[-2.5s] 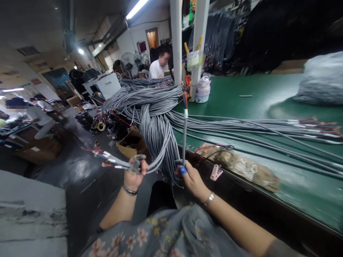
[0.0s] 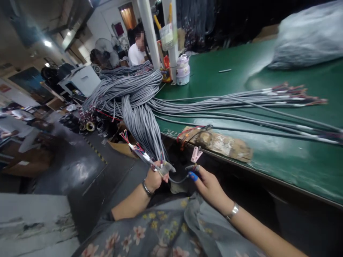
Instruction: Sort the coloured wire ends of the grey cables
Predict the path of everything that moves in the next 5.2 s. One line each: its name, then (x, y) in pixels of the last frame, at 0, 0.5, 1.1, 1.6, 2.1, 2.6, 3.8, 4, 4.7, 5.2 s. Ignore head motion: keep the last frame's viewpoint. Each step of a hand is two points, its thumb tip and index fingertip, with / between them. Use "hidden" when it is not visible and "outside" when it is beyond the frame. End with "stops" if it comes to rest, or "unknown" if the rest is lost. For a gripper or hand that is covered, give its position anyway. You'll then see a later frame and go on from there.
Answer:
bunch of grey cables with coloured wire ends: (150, 162) (163, 161) (160, 159) (163, 159) (166, 157) (162, 159) (165, 154) (171, 153) stops
single grey cable with coloured wire ends: (180, 181) (181, 171) (179, 166) (181, 167) (179, 169) (183, 170) (188, 172) (195, 170) (195, 172) (195, 173)
left hand: (168, 165)/(170, 171) (188, 174)/(181, 179) (182, 164)/(179, 171) (186, 168)/(179, 174) (190, 175)/(183, 178) (182, 168)/(179, 178) (188, 168)/(180, 175) (195, 165)/(187, 174) (198, 168)/(188, 178) (198, 169)/(187, 178)
right hand: (189, 173)/(187, 174) (181, 169)/(186, 170) (182, 168)/(184, 174) (181, 163)/(182, 168) (179, 164)/(182, 167) (189, 160)/(189, 164) (203, 151)/(193, 159) (200, 147)/(195, 159) (197, 144)/(189, 151) (198, 145)/(187, 151)

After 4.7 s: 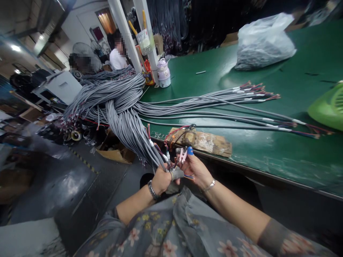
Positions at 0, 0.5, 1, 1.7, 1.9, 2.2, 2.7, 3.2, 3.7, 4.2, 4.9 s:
left hand: (186, 170)/(178, 180) (186, 171)/(178, 180) (184, 173)/(177, 182) (182, 167)/(178, 179) (183, 169)/(178, 180) (182, 171)/(177, 181) (179, 173)/(173, 181) (181, 172)/(174, 177) (182, 170)/(174, 177) (183, 169)/(174, 176) (180, 172)/(172, 178)
right hand: (183, 145)/(178, 153) (184, 146)/(175, 152) (186, 148)/(179, 153) (186, 146)/(178, 153) (186, 146)/(179, 151) (189, 146)/(179, 152) (190, 148)/(183, 155) (190, 149)/(180, 153) (186, 150)/(179, 151) (186, 150)/(178, 151) (191, 150)/(179, 154)

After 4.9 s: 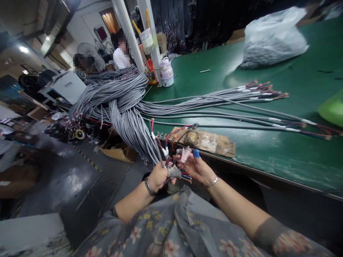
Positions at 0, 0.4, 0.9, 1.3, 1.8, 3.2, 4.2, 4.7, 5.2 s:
bunch of grey cables with coloured wire ends: (161, 156) (158, 163) (161, 162) (159, 163) (159, 163) (158, 165) (159, 155) (162, 156) (159, 165)
left hand: (182, 171)/(174, 177) (180, 174)/(174, 182) (182, 177)/(175, 183) (181, 174)/(173, 180) (181, 175)/(175, 182) (183, 175)/(175, 182) (182, 165)/(178, 172) (185, 168)/(177, 176) (184, 176)/(178, 184)
right hand: (194, 150)/(181, 153) (191, 165)/(179, 165) (180, 166)/(183, 168) (183, 170)/(181, 168) (178, 170)/(179, 171) (176, 172)/(180, 173) (191, 148)/(184, 158) (190, 145)/(179, 152) (182, 171)/(185, 174)

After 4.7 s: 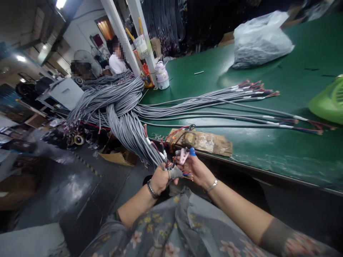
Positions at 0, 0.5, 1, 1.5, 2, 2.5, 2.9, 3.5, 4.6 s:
bunch of grey cables with coloured wire ends: (160, 159) (159, 168) (157, 167) (154, 167) (154, 165) (155, 163) (159, 161) (157, 164) (156, 167)
single grey cable with coloured wire ends: (184, 173) (181, 178) (180, 173) (174, 171) (172, 168) (181, 174) (183, 173) (183, 176) (180, 173)
left hand: (184, 170)/(177, 179) (183, 178)/(178, 186) (182, 172)/(180, 184) (176, 171)/(177, 183) unknown
right hand: (188, 146)/(178, 154) (181, 173)/(184, 176) (182, 172)/(182, 173) (175, 169)/(178, 173) (177, 170)/(180, 173) (190, 155)/(182, 162) (186, 149)/(176, 156) (188, 148)/(180, 155) (189, 149)/(181, 154)

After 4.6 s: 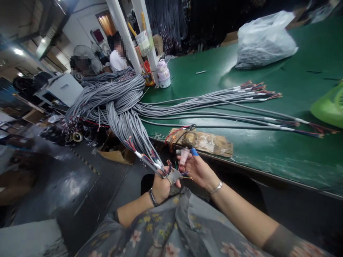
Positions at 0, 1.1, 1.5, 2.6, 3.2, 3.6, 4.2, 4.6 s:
bunch of grey cables with coloured wire ends: (155, 166) (156, 165) (159, 171) (153, 167) (153, 163) (158, 160) (161, 159) (158, 165)
left hand: (178, 170)/(178, 182) (180, 167)/(179, 182) (184, 175)/(181, 186) (178, 173)/(178, 183) (178, 171)/(176, 179) (184, 168)/(181, 177) (185, 168)/(183, 178) (185, 175)/(180, 184)
right hand: (189, 148)/(180, 153) (193, 149)/(181, 155) (181, 172)/(182, 175) (175, 171)/(177, 174) (192, 154)/(183, 162) (190, 151)/(182, 161) (186, 149)/(178, 154) (187, 150)/(179, 155)

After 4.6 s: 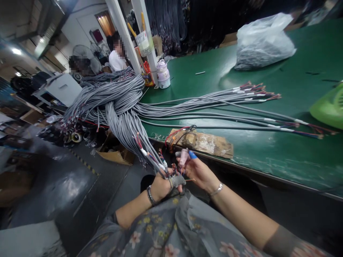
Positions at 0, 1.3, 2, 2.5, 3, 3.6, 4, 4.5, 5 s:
single grey cable with coloured wire ends: (181, 175) (179, 172) (181, 168) (180, 170) (177, 168) (178, 167) (177, 171) (178, 175) (175, 174)
left hand: (186, 176)/(181, 186) (182, 173)/(181, 184) (185, 168)/(184, 181) (185, 170)/(182, 185) (180, 169)/(180, 179) (181, 170)/(181, 180) (180, 172)/(178, 184) (186, 177)/(182, 187) (184, 178)/(181, 188)
right hand: (188, 151)/(179, 156) (186, 151)/(180, 153) (189, 150)/(181, 159) (189, 148)/(181, 155) (187, 153)/(180, 157) (186, 148)/(180, 154) (187, 161)/(180, 166) (182, 176)/(181, 175) (176, 173)/(179, 176)

